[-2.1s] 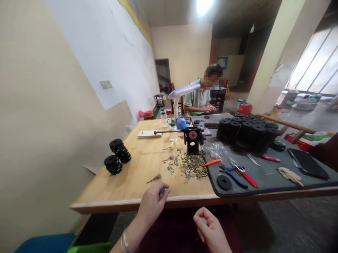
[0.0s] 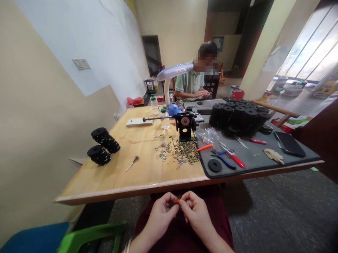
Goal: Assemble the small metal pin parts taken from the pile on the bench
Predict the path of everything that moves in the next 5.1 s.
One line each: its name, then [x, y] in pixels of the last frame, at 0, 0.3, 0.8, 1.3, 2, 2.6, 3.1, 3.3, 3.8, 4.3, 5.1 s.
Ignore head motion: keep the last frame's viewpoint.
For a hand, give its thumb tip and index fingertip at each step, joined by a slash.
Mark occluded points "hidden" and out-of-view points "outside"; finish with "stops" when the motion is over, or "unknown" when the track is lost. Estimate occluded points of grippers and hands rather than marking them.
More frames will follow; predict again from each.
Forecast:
orange-tipped pin bundle: [176, 201] [175, 200] [172, 199] [171, 199] [172, 199] [175, 202] [176, 204] [176, 203] [174, 202] [174, 203] [167, 196]
left hand: [182, 205]/[177, 205] [182, 203]/[178, 201] [180, 200]/[176, 202] [178, 200]/[174, 203] [180, 201]/[176, 204] [184, 203]/[178, 208] [185, 204]/[179, 209] [184, 204]/[179, 209] [181, 203]/[177, 203] [179, 207]/[178, 208] [177, 194]/[176, 195]
right hand: [178, 198]/[182, 205] [180, 197]/[183, 203] [181, 198]/[185, 206] [179, 201]/[183, 210] [180, 199]/[184, 208] [182, 197]/[183, 202] [181, 198]/[182, 204] [182, 197]/[183, 204] [185, 194]/[183, 202] [182, 196]/[183, 205] [184, 211]/[185, 213]

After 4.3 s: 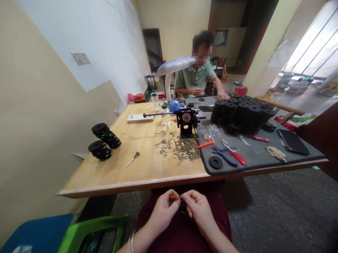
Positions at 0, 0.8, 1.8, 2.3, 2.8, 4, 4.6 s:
orange-tipped pin bundle: [174, 198] [167, 192] [166, 192] [159, 177] [153, 164] stops
grey-tipped pin bundle with white stem: [134, 158] [134, 158] [134, 158] [134, 158] hidden [177, 202] [178, 203]
left hand: [180, 203]/[178, 203] [177, 190]/[177, 191] [178, 192]/[175, 198] [168, 181]/[168, 180] [143, 157]/[143, 153] [182, 200]/[176, 203] [183, 201]/[176, 205]
right hand: [183, 192]/[183, 201] [184, 206]/[185, 208] [184, 192]/[181, 198] [181, 194]/[185, 201] [185, 193]/[187, 201] [182, 193]/[184, 200] [180, 195]/[183, 201]

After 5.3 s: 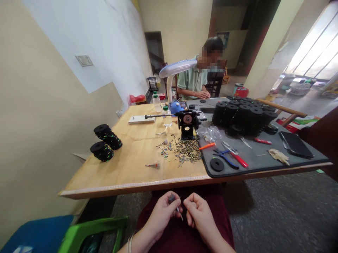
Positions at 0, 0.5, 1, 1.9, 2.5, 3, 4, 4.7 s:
left hand: [183, 199]/[179, 202] [181, 199]/[177, 202] [178, 199]/[177, 203] [178, 204]/[180, 210] [180, 199]/[176, 203] [181, 200]/[177, 204] [185, 204]/[179, 208] [184, 204]/[181, 208]

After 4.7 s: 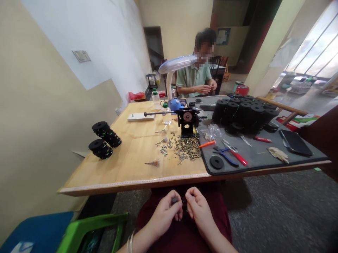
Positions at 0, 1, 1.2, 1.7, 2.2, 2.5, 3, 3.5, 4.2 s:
grey-tipped pin bundle with white stem: [175, 202] [168, 196] [168, 198] [165, 202] [166, 194] [169, 195] [174, 198] [172, 195] [175, 193]
left hand: [184, 201]/[180, 205] [181, 197]/[180, 200] [180, 195]/[179, 197] [179, 198]/[178, 199] [180, 194]/[177, 200] [182, 195]/[179, 201] [180, 196]/[175, 194] [177, 193]/[172, 193] [180, 194]/[183, 197]
right hand: [187, 191]/[188, 198] [180, 203]/[184, 208] [184, 206]/[187, 209] [185, 199]/[189, 205] [185, 195]/[182, 199] [178, 197]/[180, 200] [186, 192]/[188, 197] [188, 196]/[186, 195] [185, 196]/[184, 199]

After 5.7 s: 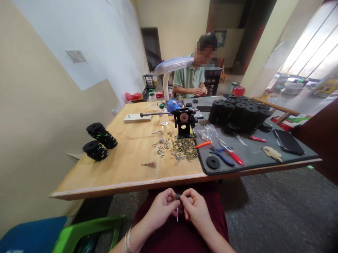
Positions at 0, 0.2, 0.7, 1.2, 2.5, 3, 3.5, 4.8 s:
grey-tipped pin bundle with white stem: [178, 202] [177, 202] [175, 202] [175, 202] [172, 198] [172, 195] [175, 198] [174, 200]
left hand: [184, 201]/[176, 202] [184, 200]/[178, 201] [181, 198]/[178, 200] [181, 199]/[177, 201] [179, 195]/[175, 198] [177, 196]/[176, 199] [179, 199]/[179, 203] [179, 203]/[179, 206]
right hand: [180, 194]/[183, 200] [180, 193]/[183, 200] [181, 193]/[184, 200] [179, 195]/[183, 203] [178, 199]/[181, 208] [178, 198]/[182, 206] [180, 194]/[182, 200] [183, 192]/[185, 198]

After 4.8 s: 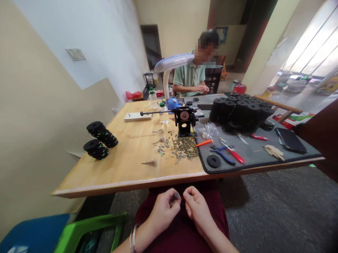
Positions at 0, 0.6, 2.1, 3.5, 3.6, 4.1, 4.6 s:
grey-tipped pin bundle with white stem: [174, 198] [169, 192] [167, 191] [150, 170] stops
left hand: [179, 201]/[180, 204] [177, 191]/[178, 193] [177, 192]/[177, 198] [184, 162]/[186, 161] [187, 159]/[189, 159] [190, 156]/[191, 157] [189, 155]/[191, 158]
right hand: [184, 190]/[185, 196] [181, 205]/[182, 207] [176, 194]/[178, 197] [190, 189]/[194, 196] [191, 189]/[195, 197] stops

